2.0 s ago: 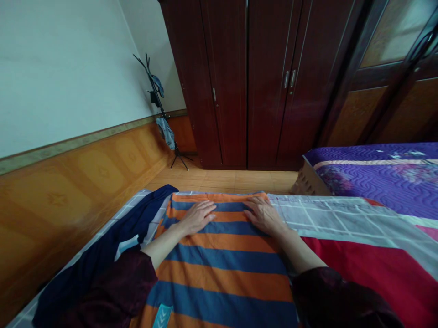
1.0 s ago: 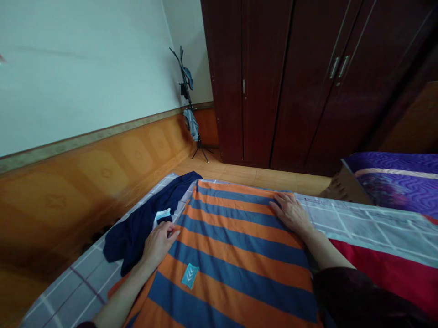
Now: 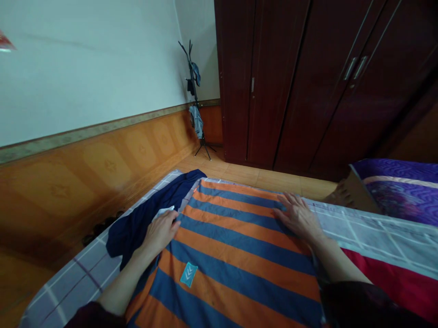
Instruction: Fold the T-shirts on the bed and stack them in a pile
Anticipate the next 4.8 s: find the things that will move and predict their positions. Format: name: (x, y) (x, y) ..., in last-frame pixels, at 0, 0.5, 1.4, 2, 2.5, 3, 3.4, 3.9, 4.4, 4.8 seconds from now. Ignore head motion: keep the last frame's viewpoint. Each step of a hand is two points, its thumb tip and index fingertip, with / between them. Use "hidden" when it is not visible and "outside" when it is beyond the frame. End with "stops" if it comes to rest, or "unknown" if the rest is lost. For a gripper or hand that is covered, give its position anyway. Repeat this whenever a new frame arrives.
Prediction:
orange and blue striped T-shirt: (229, 261) (234, 259) (231, 265) (227, 271) (230, 269) (226, 268) (224, 264) (216, 274) stops
left hand: (180, 222)/(181, 220) (214, 194)/(212, 185) (141, 255)/(141, 263) (104, 275)/(110, 281) (129, 274)/(127, 279) (119, 273)/(116, 281) (115, 272)/(112, 278) outside unknown
right hand: (274, 210)/(276, 199) (274, 213)/(275, 203) (278, 208)/(281, 201) outside outside outside outside outside outside outside

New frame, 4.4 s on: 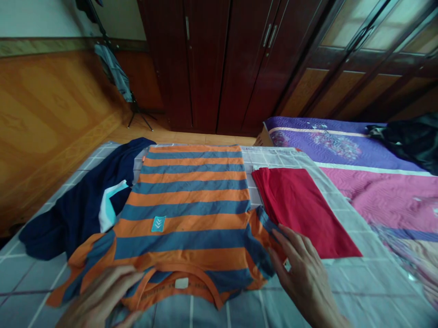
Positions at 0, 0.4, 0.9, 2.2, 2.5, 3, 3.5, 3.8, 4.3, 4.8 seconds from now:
right hand: (269, 251)/(268, 238) (286, 245)/(286, 236) (311, 250)/(309, 255) (212, 172)/(215, 161) (210, 160)/(214, 150) (202, 159)/(206, 149) (202, 183)/(204, 168) (215, 185)/(220, 172) (252, 244)/(253, 224) (291, 272)/(291, 277)

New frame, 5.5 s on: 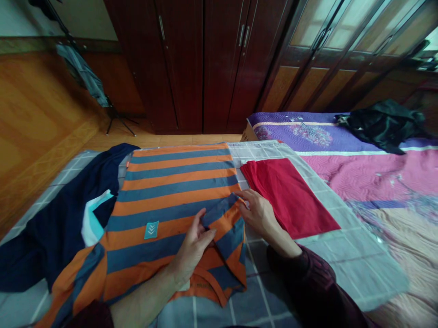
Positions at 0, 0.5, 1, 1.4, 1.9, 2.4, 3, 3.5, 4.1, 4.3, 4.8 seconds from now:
orange and blue striped T-shirt: (177, 214) (175, 216) (174, 215) (174, 215) (175, 214) (182, 212) (191, 205) (195, 207) (194, 203) stops
left hand: (216, 225)/(207, 209) (217, 235)/(211, 212) (208, 230)/(210, 211) (202, 228)/(210, 216) (218, 242)/(229, 229) (236, 270)/(247, 253) (51, 275)/(55, 277) (58, 290)/(51, 293) (38, 284)/(40, 290) (41, 282)/(48, 286) (105, 270)/(111, 259)
right hand: (239, 204)/(232, 196) (239, 199)/(237, 201) (236, 195)/(233, 196) (234, 197)/(232, 197) (235, 199)/(232, 190) (221, 211)/(221, 192) (124, 281)/(111, 251) (118, 274)/(109, 249) (120, 270)/(112, 246) (123, 267)/(113, 244) (120, 230)/(121, 239)

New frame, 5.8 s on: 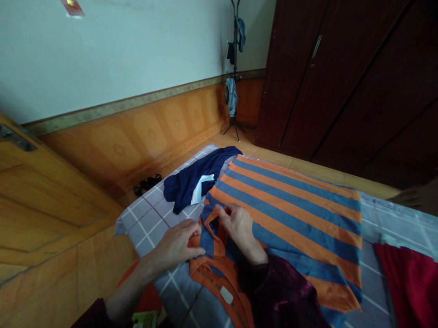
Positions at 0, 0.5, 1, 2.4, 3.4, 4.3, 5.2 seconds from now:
left hand: (201, 244)/(198, 238) (203, 209)/(208, 212) (211, 194)/(211, 197) (192, 263)/(187, 270) (188, 234)/(196, 226) (200, 256)/(214, 240) (214, 195)/(216, 195)
right hand: (218, 209)/(221, 216) (224, 211)/(230, 223) unknown

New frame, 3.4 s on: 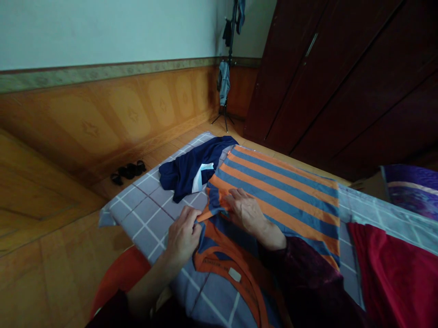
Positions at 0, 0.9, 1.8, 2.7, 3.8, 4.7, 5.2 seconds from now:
orange and blue striped T-shirt: (264, 219) (264, 219) (265, 217) (266, 214) (265, 214) (267, 224) (272, 231)
left hand: (195, 223)/(204, 215) (208, 242)/(222, 227) (218, 184)/(220, 184) (208, 243)/(211, 231) (230, 222)/(232, 201) (203, 282)/(207, 288) (211, 292)/(213, 306)
right hand: (230, 209)/(225, 205) (222, 179)/(222, 181) (248, 208)/(245, 206) (250, 210)/(247, 207) (254, 211)/(252, 213) outside outside

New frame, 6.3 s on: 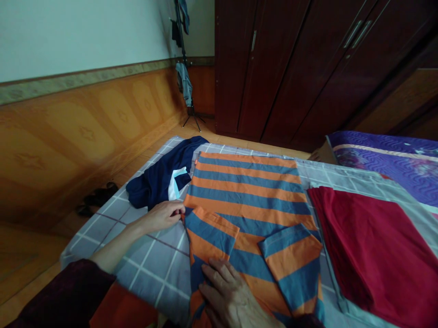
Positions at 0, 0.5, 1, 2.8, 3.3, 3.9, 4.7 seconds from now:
orange and blue striped T-shirt: (248, 221) (247, 223) (242, 217) (244, 192) stops
left hand: (179, 216)/(183, 218) (183, 221)/(178, 225) (214, 247)/(222, 221) (218, 168)/(218, 170) (216, 169)/(214, 164) (223, 187)/(226, 173) (223, 186)/(224, 174)

